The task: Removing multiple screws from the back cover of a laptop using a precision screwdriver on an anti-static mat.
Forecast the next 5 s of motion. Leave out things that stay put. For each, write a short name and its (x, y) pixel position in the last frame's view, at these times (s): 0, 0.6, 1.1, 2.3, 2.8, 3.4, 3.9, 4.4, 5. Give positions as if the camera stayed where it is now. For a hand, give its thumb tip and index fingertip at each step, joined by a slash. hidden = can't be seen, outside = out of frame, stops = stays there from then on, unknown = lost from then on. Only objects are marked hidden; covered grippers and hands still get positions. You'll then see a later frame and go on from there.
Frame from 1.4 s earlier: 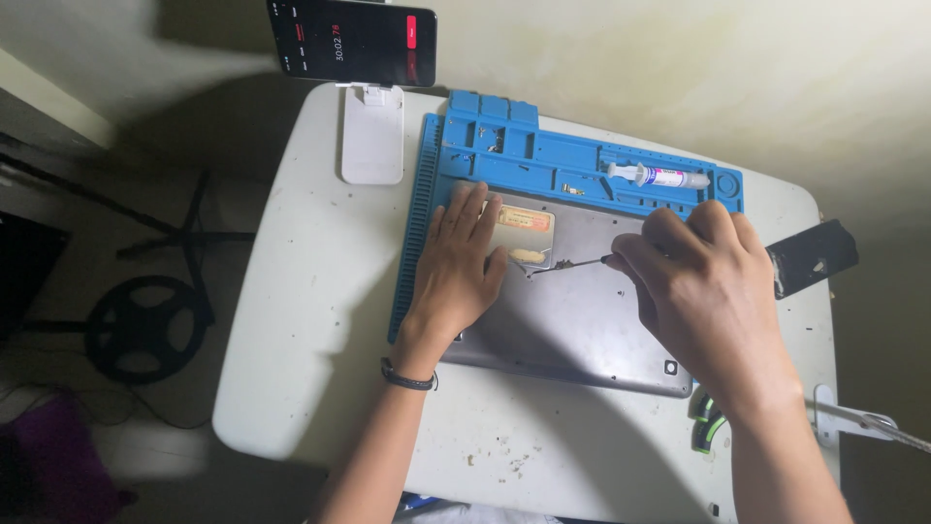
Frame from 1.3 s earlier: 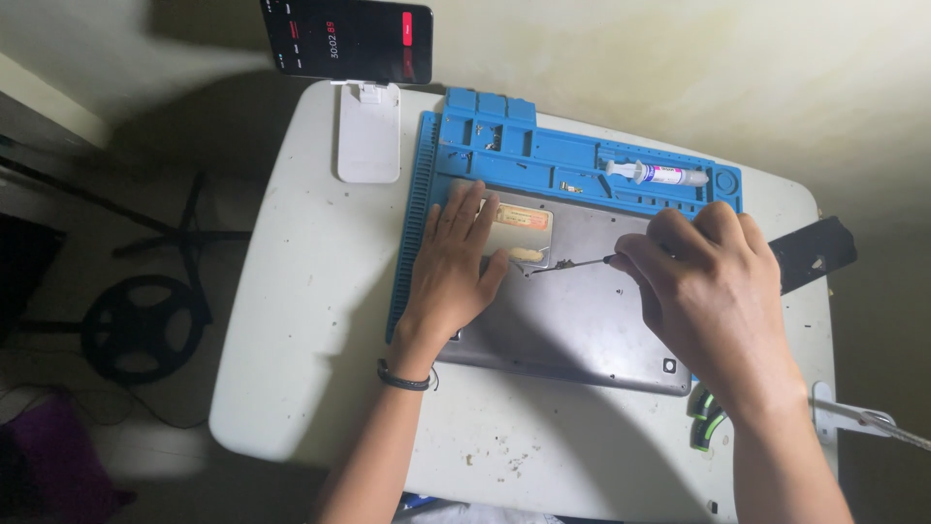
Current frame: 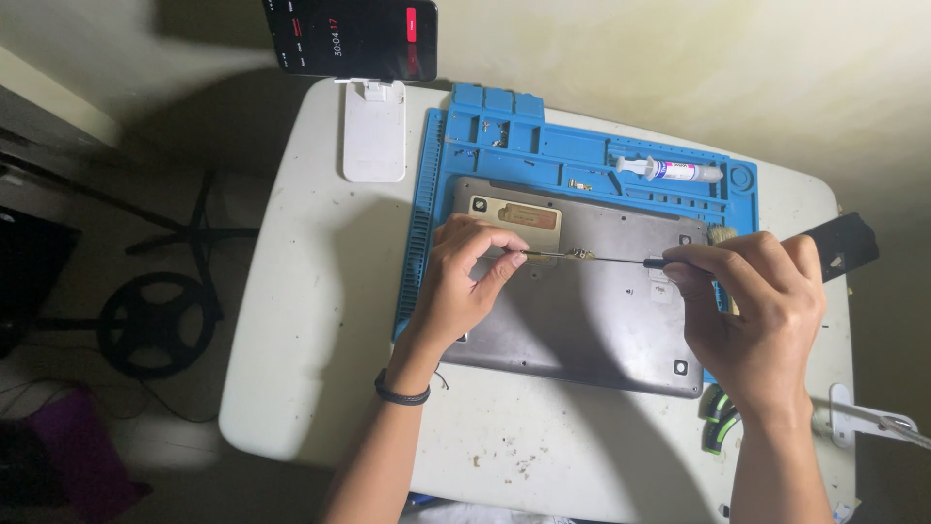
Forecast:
black-handled precision screwdriver: (649, 262) (644, 208) (601, 186) (579, 182) (581, 183) (582, 184) (583, 185) (581, 184) (593, 182)
left hand: (519, 253)/(518, 255) (538, 275)/(518, 219) (537, 273)/(518, 216) (553, 267)/(537, 207) (559, 280)/(538, 204) (564, 282)/(537, 202) stops
right hand: (681, 247)/(671, 259) (666, 188)/(666, 207) (680, 175)/(630, 180) (638, 149)/(612, 180) (597, 168)/(616, 175) (596, 157)/(618, 179) (609, 166)/(620, 178) (592, 165)/(616, 183) (607, 168)/(633, 182)

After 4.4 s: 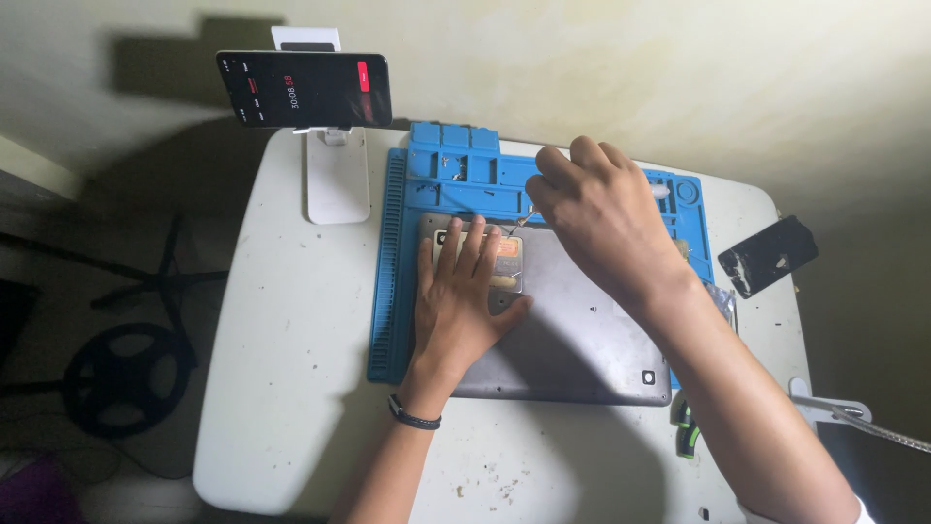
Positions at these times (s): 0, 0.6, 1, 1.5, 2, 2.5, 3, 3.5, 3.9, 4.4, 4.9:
black-handled precision screwdriver: (532, 213) (544, 210) (538, 212) (596, 266) (584, 290) (581, 297) (580, 303) (620, 304) (620, 307) (660, 261) (645, 233)
left hand: (529, 303)/(496, 230) (531, 301)/(496, 233) (528, 302)/(496, 232) (502, 284)/(482, 276) (516, 293)/(520, 284) (521, 295)/(527, 290) (526, 300)/(529, 300) (489, 283)/(482, 291) (500, 288)/(486, 291) (525, 312)/(513, 247) (526, 316)/(506, 253)
right hand: (541, 194)/(564, 210) (556, 196)/(580, 208) (560, 193)/(576, 211) (618, 261)/(616, 268) (601, 289)/(602, 289) (600, 291)/(604, 302) (603, 298)/(604, 311) (651, 305)/(643, 314) (652, 305)/(642, 314) (691, 250)/(691, 266) (672, 215)/(676, 241)

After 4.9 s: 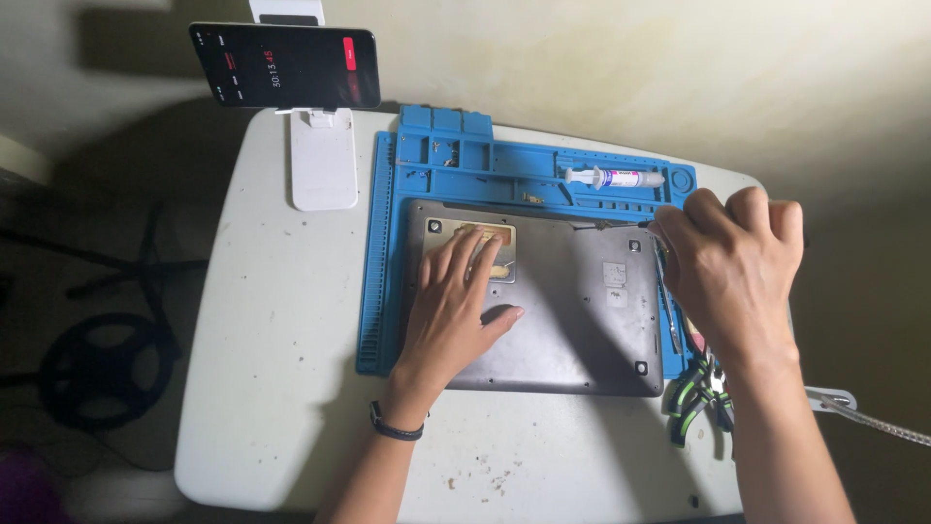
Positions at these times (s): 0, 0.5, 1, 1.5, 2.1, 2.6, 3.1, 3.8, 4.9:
black-handled precision screwdriver: (643, 224) (611, 208) (608, 205) (617, 207) (615, 213) (615, 210) (640, 202) (575, 294) (575, 306)
left hand: (520, 308)/(500, 244) (519, 310)/(503, 243) (519, 312)/(500, 246) (518, 312)/(500, 254) (521, 312)/(500, 255) (521, 313)/(500, 257) (526, 301)/(508, 244) (511, 300)/(512, 286) (506, 297)/(514, 292)
right hand: (670, 205)/(674, 232) (672, 183)/(633, 192) (618, 188)/(634, 192) (628, 187)/(647, 199) (627, 194)/(646, 205) (633, 197)/(639, 204) (660, 194)/(674, 194) (601, 284)/(597, 299) (606, 297)/(605, 319)

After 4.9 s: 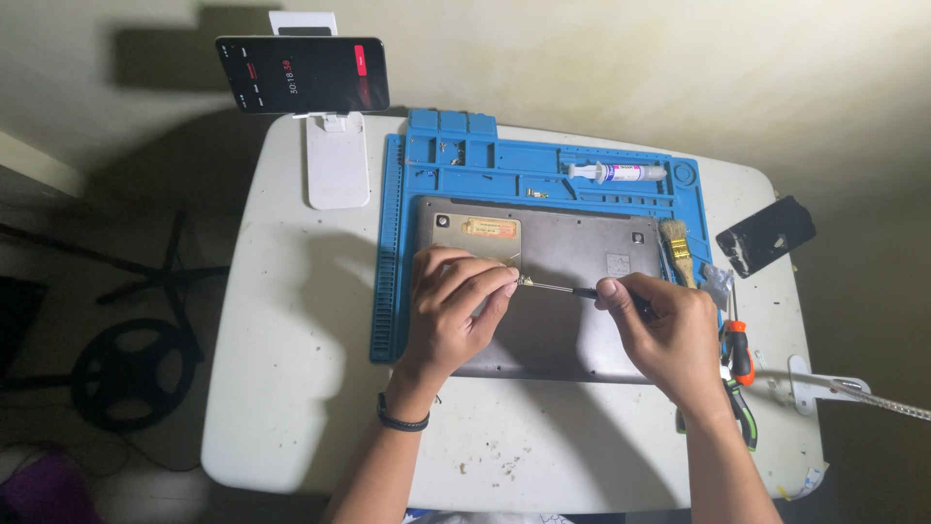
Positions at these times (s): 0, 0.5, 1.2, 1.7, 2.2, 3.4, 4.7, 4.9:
black-handled precision screwdriver: (579, 291) (572, 296) (584, 291) (583, 291) (582, 294) (588, 282) (459, 182) (434, 176)
left hand: (511, 281)/(518, 275) (505, 284)/(507, 284) (514, 293)/(521, 281) (515, 292)/(523, 284) (517, 295)/(520, 299) (469, 257)/(473, 258) (442, 269)/(427, 239) (447, 268)/(429, 236)
right hand: (608, 280)/(608, 303) (599, 285)/(599, 308) (607, 292)/(607, 295) (604, 293)/(606, 288) (600, 295)/(603, 293) (607, 283)/(608, 283) (484, 171)/(485, 180) (453, 155)/(470, 170)

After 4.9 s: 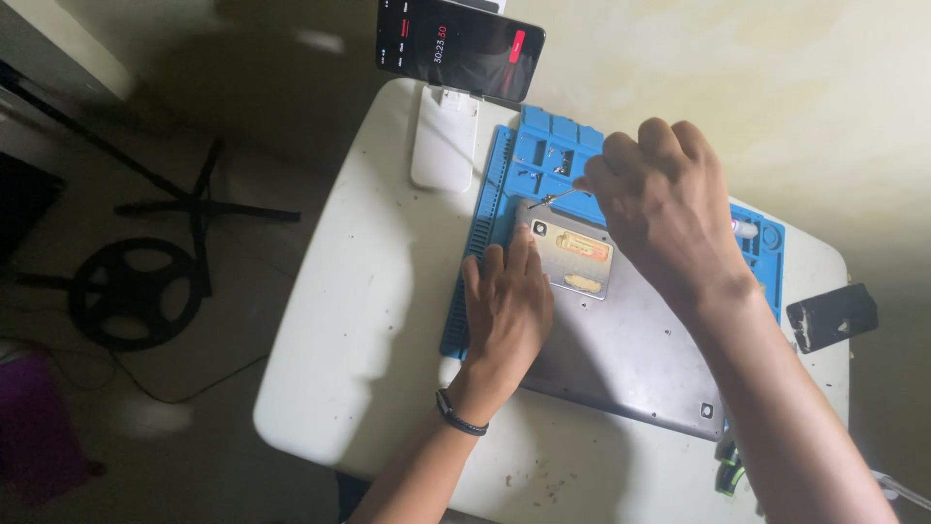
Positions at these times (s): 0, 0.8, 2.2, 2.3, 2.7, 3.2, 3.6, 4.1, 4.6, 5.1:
black-handled precision screwdriver: (570, 189) (550, 196) (565, 196) (568, 195) (561, 199) (642, 250) (683, 314) (687, 339) stops
left hand: (540, 281)/(529, 243) (552, 283)/(530, 243) (570, 295)/(538, 238) (571, 295)/(540, 237) (573, 296)/(540, 240) (567, 267)/(557, 236) (613, 303)/(619, 285) (620, 320)/(629, 324) stops
right hand: (598, 173)/(612, 193) (579, 165)/(586, 187) (617, 173)/(617, 201) (626, 175)/(619, 199) (612, 176)/(614, 204) (678, 252)/(674, 255) (712, 314)/(708, 315) (705, 342)/(705, 347) (706, 350)/(704, 356) (705, 345)/(712, 364)

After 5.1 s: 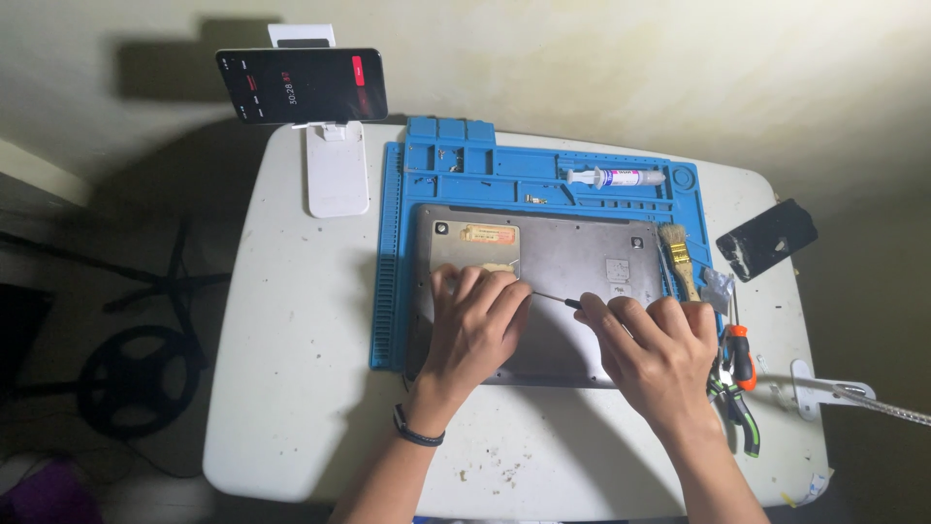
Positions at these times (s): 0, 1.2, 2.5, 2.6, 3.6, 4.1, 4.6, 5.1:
black-handled precision screwdriver: (570, 303) (602, 297) (612, 310) (616, 310) (728, 221) (701, 207) stops
left hand: (524, 296)/(530, 293) (476, 269)/(460, 242) (495, 282)/(494, 275) (498, 281)/(500, 277) (546, 318)/(538, 277) (543, 321)/(534, 280) (543, 325)/(532, 281) (561, 341)/(563, 306)
right hand: (585, 299)/(598, 315) (624, 301)/(620, 302) (638, 305)/(632, 305) (642, 306)/(635, 305) (790, 212)/(756, 233) (720, 186)/(723, 205) (708, 190)/(737, 192) (690, 182)/(747, 212)

